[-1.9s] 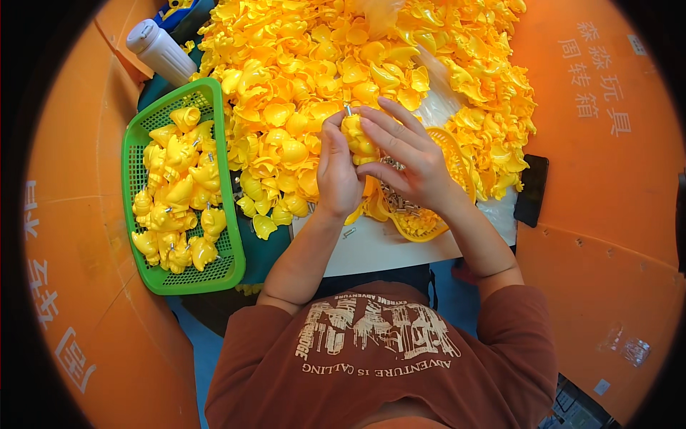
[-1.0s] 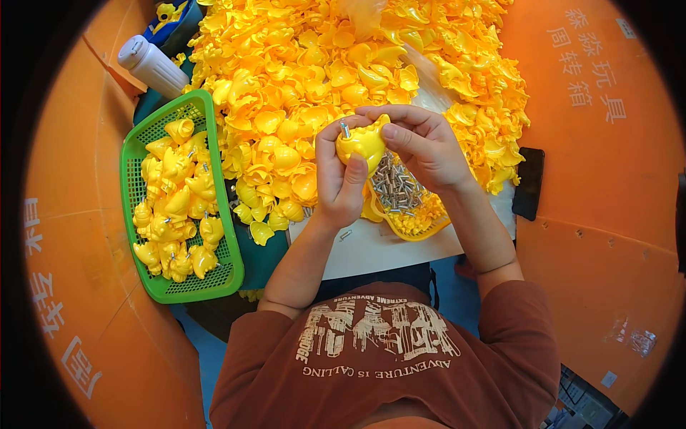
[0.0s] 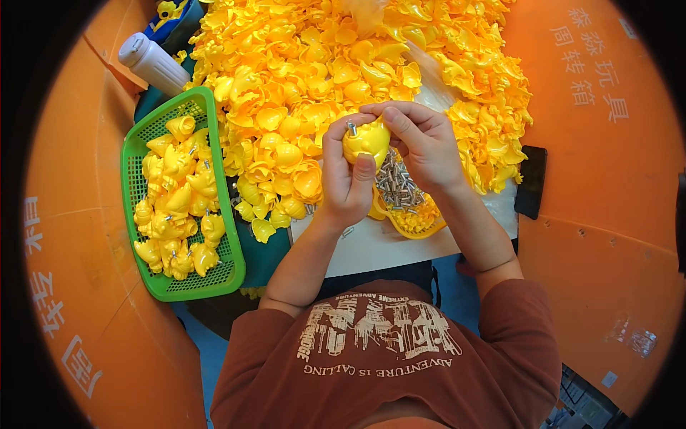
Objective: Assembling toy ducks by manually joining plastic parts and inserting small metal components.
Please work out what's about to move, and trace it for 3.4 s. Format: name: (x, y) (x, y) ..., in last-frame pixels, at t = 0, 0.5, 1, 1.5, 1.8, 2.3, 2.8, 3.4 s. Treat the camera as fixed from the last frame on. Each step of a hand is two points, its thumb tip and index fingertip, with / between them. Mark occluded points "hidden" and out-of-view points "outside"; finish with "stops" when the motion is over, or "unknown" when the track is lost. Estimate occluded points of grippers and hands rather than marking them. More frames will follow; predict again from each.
yellow toy duck with metal pin: (367, 143) (358, 125) (361, 122) (357, 124) (373, 122) (364, 126) (381, 149) (384, 157)
left hand: (366, 156)/(357, 121) (340, 141)/(346, 111) (344, 127)/(350, 104) (334, 124)/(344, 105) (353, 124)/(357, 105) (358, 132)/(361, 120) (403, 169)/(385, 123) (404, 180)/(393, 137)
right hand: (391, 111)/(370, 107) (361, 150)/(355, 109) (365, 150)/(370, 97) (359, 151)/(368, 109) (396, 120)/(373, 125) (387, 142)/(384, 119) (395, 153)/(377, 123) (402, 163)/(392, 146)

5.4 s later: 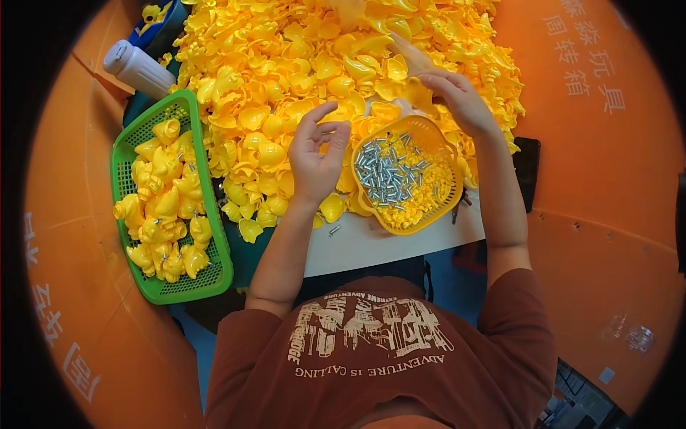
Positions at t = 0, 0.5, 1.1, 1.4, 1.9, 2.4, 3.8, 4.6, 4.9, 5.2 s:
yellow duck half shell: (419, 94) (351, 133) (357, 129) (354, 138) (363, 138) (363, 143) (318, 113) (305, 117) (318, 122) (316, 123)
small metal pin: hidden hidden hidden (389, 136) (383, 139) (385, 143) (292, 102) (284, 120) (289, 116) (294, 111)
left hand: (342, 125)/(334, 109) (334, 121)/(331, 116) (348, 129)/(338, 112) (359, 141)/(356, 125) (364, 146)/(359, 133) (364, 151)/(360, 138) (292, 109)/(307, 96) (318, 116)/(298, 100) (274, 114)/(302, 96) (276, 114)/(306, 94)
right hand: (415, 83)/(412, 75) (401, 157)/(406, 150) (409, 165)/(403, 160) (405, 148)/(398, 141) (387, 145)/(387, 128) (391, 145)/(389, 129) (337, 122)/(332, 109) (334, 125)/(338, 101) (340, 132)/(341, 104) (334, 134)/(330, 112)

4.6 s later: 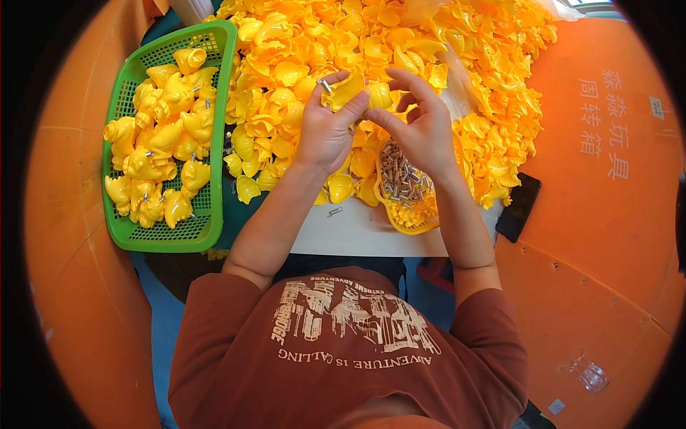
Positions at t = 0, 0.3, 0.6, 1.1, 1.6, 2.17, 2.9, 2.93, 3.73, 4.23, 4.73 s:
yellow duck half shell: (348, 91) (360, 100) (362, 100) (355, 104) (358, 108) (362, 110) (351, 103) (353, 103) (358, 115) (376, 129) (380, 131)
small metal pin: (326, 87) (333, 84) (341, 81) (349, 82) (349, 85) (353, 85) (341, 82) (341, 82) (352, 88) (372, 101) (381, 110)
left hand: (364, 95)/(346, 73) (319, 77)/(352, 70) (320, 78)/(361, 70) (324, 82)/(366, 79) (323, 84)/(365, 80) (326, 82)/(368, 82) (320, 84)/(365, 78) (320, 82)/(366, 79) (333, 83)/(365, 99) (365, 96)/(384, 112) (362, 102)/(383, 115)
right hand: (376, 108)/(388, 87) (379, 117)/(390, 91) (379, 117)/(381, 95) (364, 120)/(366, 101) (365, 122)/(369, 102) (370, 124)/(372, 104) (352, 122)/(355, 96) (356, 124)/(358, 99) (436, 151)/(439, 141) (426, 140)/(430, 140) (400, 137)/(407, 132)

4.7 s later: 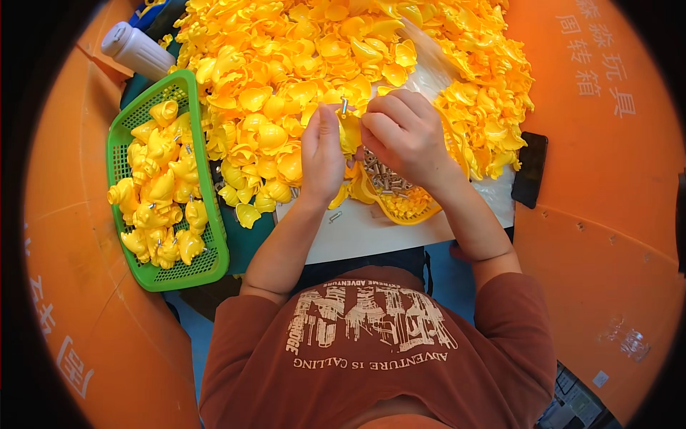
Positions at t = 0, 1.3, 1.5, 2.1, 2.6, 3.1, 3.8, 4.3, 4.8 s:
yellow duck half shell: (349, 129) (263, 106) (265, 105) (278, 108) (301, 109) (311, 108) (316, 119) (340, 125) (339, 131)
small metal pin: (344, 107) (240, 101) (241, 100) (253, 101) (276, 96) (289, 91) hidden hidden hidden
matching yellow duck half shell: hidden hidden hidden hidden hidden hidden (322, 100) (356, 111) (349, 127)
left hand: (321, 106)/(349, 111) (226, 112)/(258, 93) (227, 112)/(259, 93) (237, 111)/(267, 94) (267, 100)/(293, 92) (280, 93)/(305, 88) (293, 88)/(327, 87) (321, 96)/(349, 92) (315, 93)/(358, 102)
right hand: (371, 129)/(373, 123) (248, 42)/(255, 17) (215, 56)/(218, 11) (289, 39)/(291, 1) (350, 63)/(348, 36) (362, 62)/(358, 43) (350, 101)/(329, 94) (349, 133)/(369, 96) (350, 164)/(355, 121)

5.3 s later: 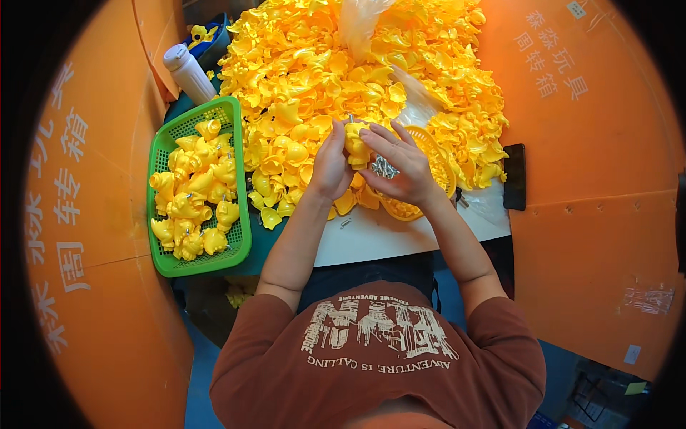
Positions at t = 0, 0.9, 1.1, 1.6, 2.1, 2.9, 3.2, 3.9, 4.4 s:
yellow duck half shell: (354, 145) (363, 141) (365, 143) (353, 135) (341, 124) (358, 127) (356, 127) (361, 134) (365, 134)
small metal pin: (350, 119) (355, 126) (354, 126) (336, 120) (321, 118) (338, 118) (335, 118) (348, 116) (361, 114)
matching yellow duck half shell: (361, 143) (369, 138) (371, 142) (359, 132) (344, 120) (362, 124) (360, 124) (365, 132) (370, 132)
left hand: (332, 121)/(361, 123) (369, 144)/(366, 126) (367, 145)/(368, 127) (344, 131)/(354, 118) (326, 123)/(337, 111) (339, 124)/(357, 111) (334, 123)/(344, 103) (352, 128)/(357, 114) (370, 137)/(360, 115)
right hand: (367, 170)/(365, 137) (386, 126)/(371, 117) (386, 123)/(373, 118) (372, 123)/(362, 112) (347, 147)/(347, 134) (385, 128)/(370, 127) (379, 129)/(383, 116) (376, 124)/(362, 116) (381, 121)/(373, 113)

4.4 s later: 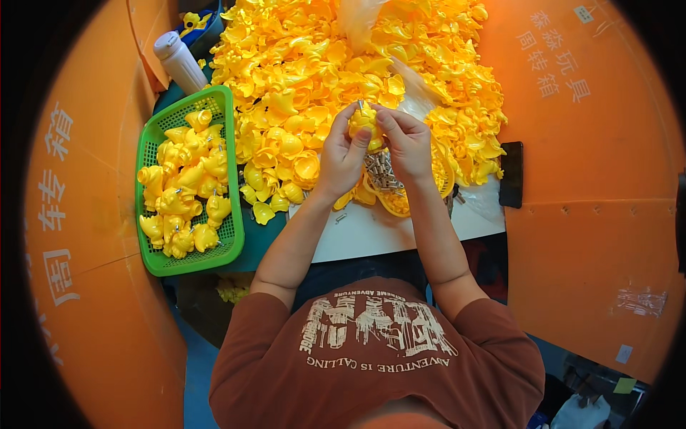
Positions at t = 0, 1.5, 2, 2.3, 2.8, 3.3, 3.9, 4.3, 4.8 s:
yellow duck half shell: (364, 127) (366, 128) (372, 130) (372, 127) (370, 126) (373, 127) (362, 120) (381, 114) (401, 101)
small metal pin: (361, 105) (368, 109) (370, 111) (370, 109) (361, 104) (367, 106) (350, 102) (369, 88) (387, 75)
matching yellow duck half shell: (370, 124) (370, 126) (378, 129) (376, 126) (374, 123) (377, 126) (367, 119) (386, 112) (405, 98)
left hand: (370, 130)/(359, 106) (374, 137)/(362, 109) (378, 139)/(363, 105) (379, 140)/(365, 107) (364, 122)/(369, 104) (371, 125)/(372, 107) (361, 117)/(360, 100) (385, 116)/(379, 93) (397, 99)/(392, 85)
right hand: (382, 114)/(373, 105) (374, 118)/(365, 106) (392, 122)/(372, 104) (379, 130)/(371, 108) (381, 120)/(370, 106) (385, 134)/(375, 109) (372, 126)/(359, 105) (403, 111)/(380, 92) (424, 100)/(407, 76)

